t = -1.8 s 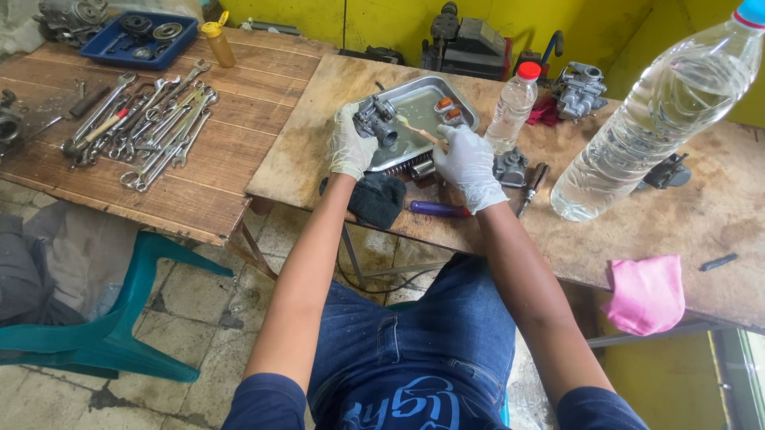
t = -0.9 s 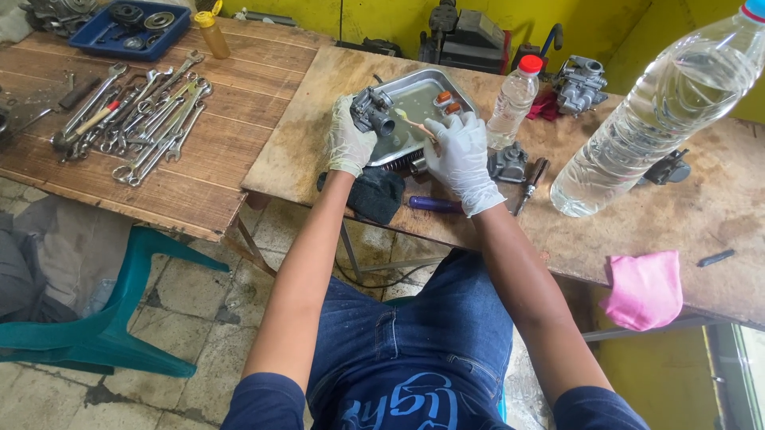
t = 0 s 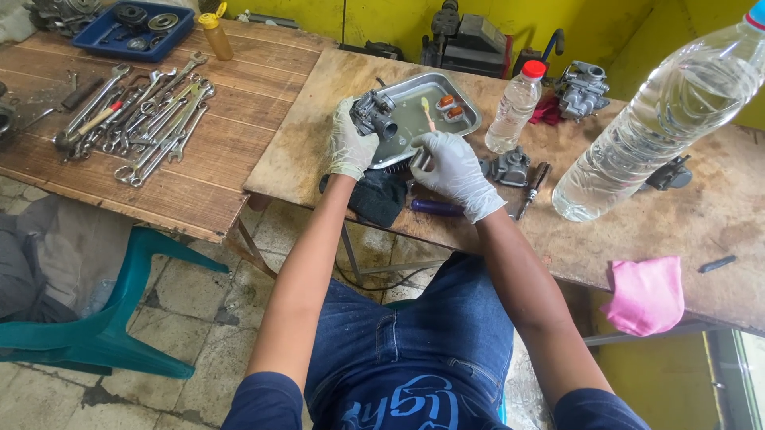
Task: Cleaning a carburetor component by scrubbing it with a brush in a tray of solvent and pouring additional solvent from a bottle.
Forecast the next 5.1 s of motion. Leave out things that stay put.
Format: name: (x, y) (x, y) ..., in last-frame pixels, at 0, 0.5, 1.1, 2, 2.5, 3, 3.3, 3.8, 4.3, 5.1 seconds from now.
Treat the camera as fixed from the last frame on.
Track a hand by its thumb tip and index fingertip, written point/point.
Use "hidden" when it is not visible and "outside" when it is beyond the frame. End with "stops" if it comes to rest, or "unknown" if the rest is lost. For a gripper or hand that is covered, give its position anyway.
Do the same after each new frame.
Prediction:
shiny metal cylinder (throttle slide): (421, 159) (419, 147) (421, 142) (422, 124) (422, 103) (412, 86) (409, 83) (398, 88) (392, 92) (399, 94)
small clear bottle with red cap: (514, 107) (514, 107) (514, 107) (514, 107) (514, 107) (514, 107) (514, 106) (477, 92) (459, 87) (469, 88)
left hand: (375, 130)/(352, 97) (374, 130)/(351, 97) (374, 122)/(343, 93) (388, 99)/(389, 92) (431, 76)/(432, 94) (403, 69)/(423, 90) (396, 65)/(424, 81) (386, 70)/(414, 73) (381, 76)/(401, 75) (388, 76)/(407, 84)
right hand: (413, 175)/(414, 148) (410, 159)/(413, 135) (411, 154)/(418, 140) (415, 135)/(420, 124) (418, 112)/(422, 97) (511, 98)/(576, 64) (499, 113)/(521, 97) (467, 107)/(478, 68) (467, 92)/(462, 84) (475, 91)/(471, 90)

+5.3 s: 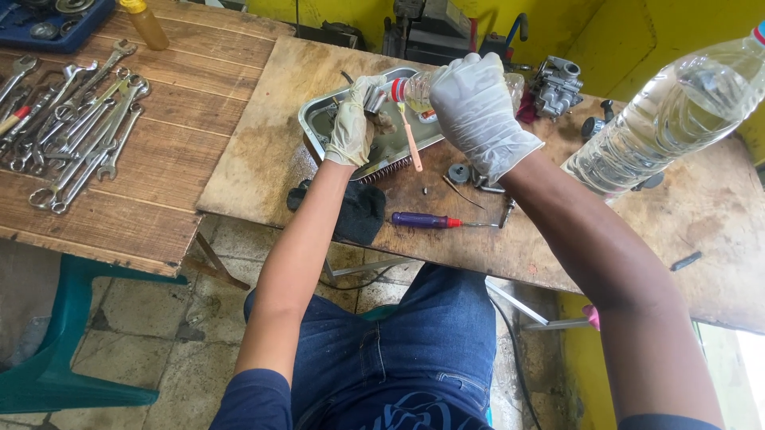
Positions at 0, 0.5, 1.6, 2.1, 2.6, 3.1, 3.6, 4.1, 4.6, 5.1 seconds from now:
shiny metal cylinder (throttle slide): (374, 98) (380, 103) (380, 105) (374, 106) (374, 107) (377, 105) (380, 107) (381, 110) stops
small clear bottle with red cap: (454, 92) (455, 98) (460, 103) (454, 106) (448, 111) (454, 104) (454, 102) (455, 108) stops
left hand: (362, 79)/(384, 88) (366, 81)/(392, 76) (378, 89)/(390, 91) (363, 85)/(386, 91) (366, 89)/(395, 100) (365, 88)/(398, 87) (367, 88)/(396, 86) (373, 97)/(393, 88) (379, 99)/(397, 90) (378, 98)/(390, 90)
right hand: (466, 94)/(458, 95) (464, 90)/(459, 109) (474, 102)/(462, 114) (468, 97)/(454, 117) (460, 107)/(450, 122) (467, 97)/(454, 113) (462, 100)/(454, 109) (468, 106)/(457, 118) (470, 110)/(462, 115) (463, 114)/(458, 117)

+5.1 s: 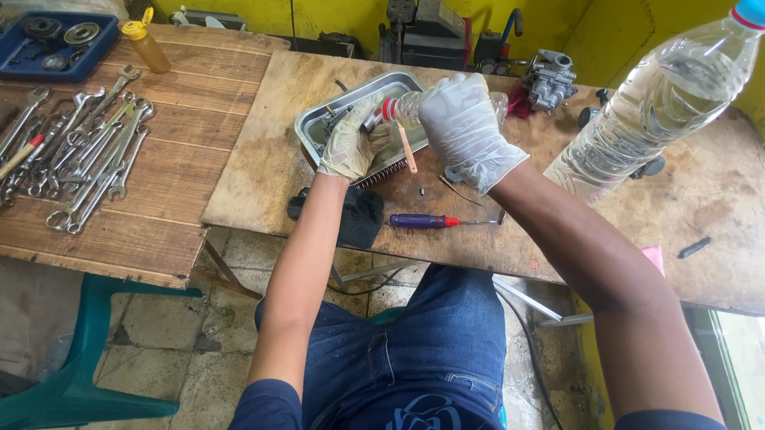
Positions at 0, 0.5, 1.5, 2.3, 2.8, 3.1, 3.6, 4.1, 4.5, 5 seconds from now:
left hand: (368, 104)/(381, 96) (360, 101)/(375, 102) (356, 99)/(377, 108) (361, 101)/(382, 101) (353, 98)/(366, 110) (351, 98)/(366, 108) (353, 98)/(367, 113) stops

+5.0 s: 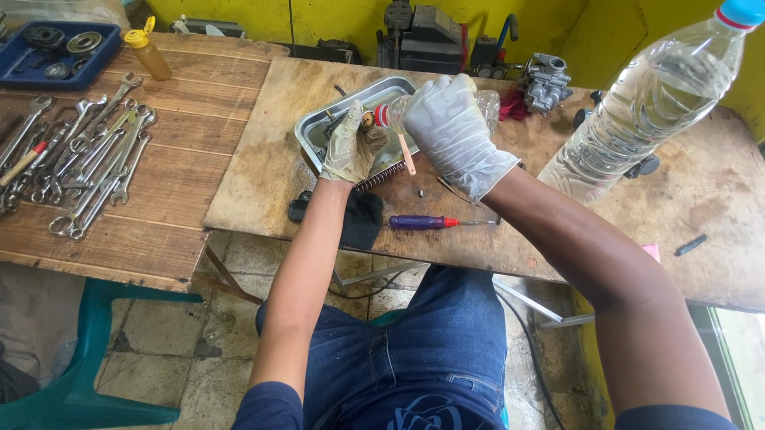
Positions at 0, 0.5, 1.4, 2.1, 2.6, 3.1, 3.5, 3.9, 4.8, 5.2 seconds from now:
small clear bottle with red cap: (436, 112) (444, 110) (437, 119) (444, 117) (443, 115) (444, 113) (449, 98) (471, 110) (477, 105) (477, 105)
left hand: (356, 104)/(369, 117) (358, 104)/(367, 111) (359, 103)/(355, 107) (394, 121)/(370, 105) (396, 128)/(374, 99) (397, 126)/(379, 104) (395, 131)/(377, 102) (395, 129)/(380, 102) (395, 131)/(376, 103) (393, 120)/(372, 96)
right hand: (451, 110)/(437, 118) (456, 104)/(447, 119) (431, 116)/(433, 120) (441, 121)/(437, 117) (454, 115)/(445, 118) (448, 132)/(447, 115) (432, 111)/(450, 87) (458, 116)/(479, 101) (423, 136)/(412, 103) (387, 141)/(366, 118)

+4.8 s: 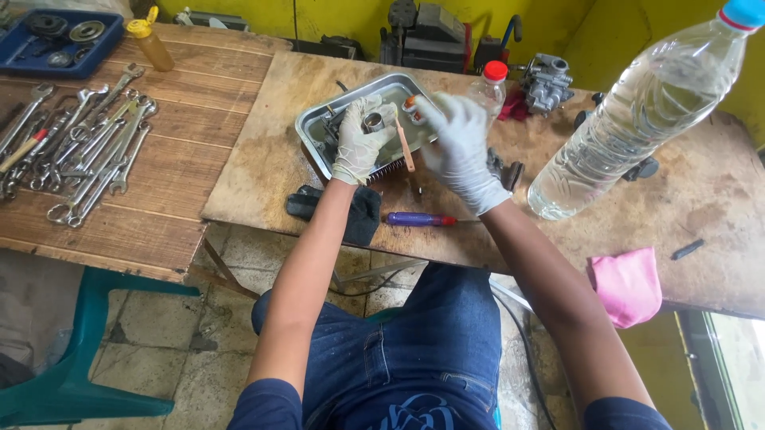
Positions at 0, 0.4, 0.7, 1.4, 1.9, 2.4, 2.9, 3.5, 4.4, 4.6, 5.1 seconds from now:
shiny metal cylinder (throttle slide): (373, 122) (372, 121) (377, 121) (429, 132) (441, 148) (440, 147) (440, 151) (440, 151) (440, 151) (440, 151) hidden
left hand: (397, 128)/(379, 99) (396, 117)/(376, 92) (382, 108)/(384, 99) (334, 96)/(377, 91) (334, 100)/(377, 94) (334, 100)/(371, 95) (334, 101)/(372, 95) (330, 103)/(363, 96) (332, 102)/(365, 97) (330, 102)/(362, 95) (320, 104)/(345, 98)
right hand: (426, 133)/(415, 100) (389, 138)/(369, 114) (379, 133)/(375, 105) (427, 148)/(430, 124) (438, 157)/(442, 149) (432, 146)/(426, 134) (458, 145)/(447, 140) (460, 155)/(452, 151) (443, 154)/(448, 146) (451, 150)/(446, 138) (449, 149)/(440, 140)

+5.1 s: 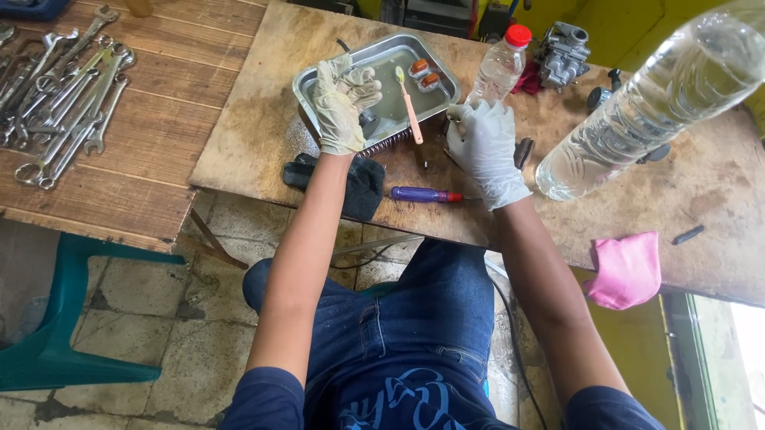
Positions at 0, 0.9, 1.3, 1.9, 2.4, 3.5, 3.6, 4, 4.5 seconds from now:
peach toothbrush: (409, 105) (409, 105) (409, 105) (409, 105) (404, 97) (404, 85) stops
orange carburetor float: (424, 74) (417, 68) (399, 77) (388, 77) (369, 70) (364, 63) (365, 63) (368, 64) (371, 70)
left hand: (322, 65)/(349, 60) (321, 67)/(354, 61) (332, 70)/(360, 65) (397, 89)/(386, 55) (373, 70)/(362, 64) (369, 72)/(366, 67) (375, 74)/(371, 68) (384, 74)/(375, 64) (386, 81)/(383, 87)
right hand: (458, 123)/(450, 112) (429, 83)/(425, 79) (411, 84)/(402, 81) (401, 87)/(394, 87) (406, 107)/(406, 99) (416, 105)/(410, 81) (416, 106)/(412, 81) (416, 109)/(403, 87) (416, 107)/(407, 80)

